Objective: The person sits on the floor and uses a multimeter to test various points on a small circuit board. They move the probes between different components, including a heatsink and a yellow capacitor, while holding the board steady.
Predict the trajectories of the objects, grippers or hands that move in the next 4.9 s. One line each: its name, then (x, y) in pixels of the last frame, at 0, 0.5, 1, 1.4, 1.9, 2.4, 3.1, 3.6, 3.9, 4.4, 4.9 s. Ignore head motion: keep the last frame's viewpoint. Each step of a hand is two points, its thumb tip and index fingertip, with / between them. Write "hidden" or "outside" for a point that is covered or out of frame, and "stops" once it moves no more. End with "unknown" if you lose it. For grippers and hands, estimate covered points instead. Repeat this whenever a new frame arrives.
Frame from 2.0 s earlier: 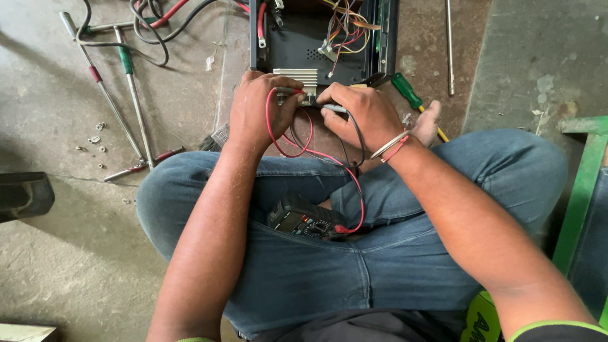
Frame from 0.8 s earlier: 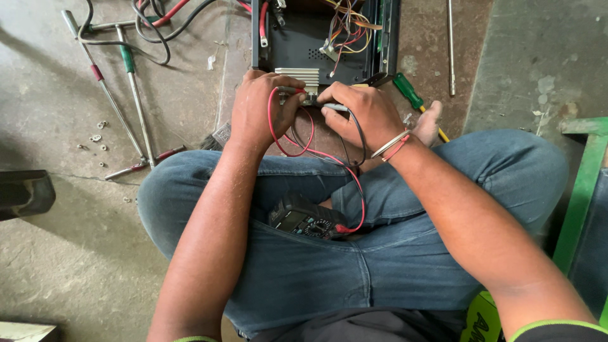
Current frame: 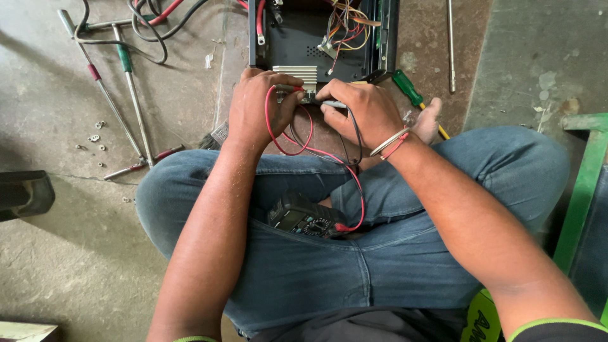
right hand: (326, 109)/(322, 95) (330, 105)/(328, 93) (335, 100)/(331, 90) (331, 105)/(328, 94) stops

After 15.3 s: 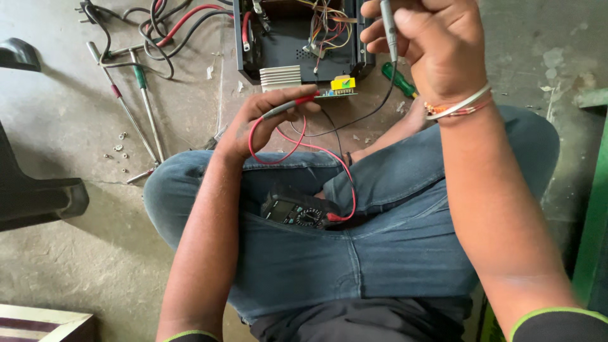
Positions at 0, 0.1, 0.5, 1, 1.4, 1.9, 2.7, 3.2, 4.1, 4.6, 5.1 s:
red multimeter probe with grey grip: (293, 104) (304, 107) (312, 105) (318, 105) (330, 91) (318, 92) (323, 93) stops
black multimeter probe with grey grip: (388, 17) (401, 20) (419, 74) (387, 85) (422, 24) (427, 29) (382, 82) (376, 89) (369, 95) stops
left hand: (298, 110)/(313, 87) (297, 114)/(320, 94) (312, 113)/(313, 99) (322, 114)/(322, 94) (320, 105)/(331, 96) (329, 95)/(331, 78) (327, 98)/(331, 87) (329, 96)/(330, 89) stops
right hand: (406, 17)/(387, 6) (415, 8)/(399, 6) (412, 71)/(412, 56) (394, 84)/(388, 75) (442, 33)/(430, 26) (414, 38)/(416, 23) (372, 83)/(376, 77) (365, 92)/(370, 86) (358, 98)/(363, 91) stops

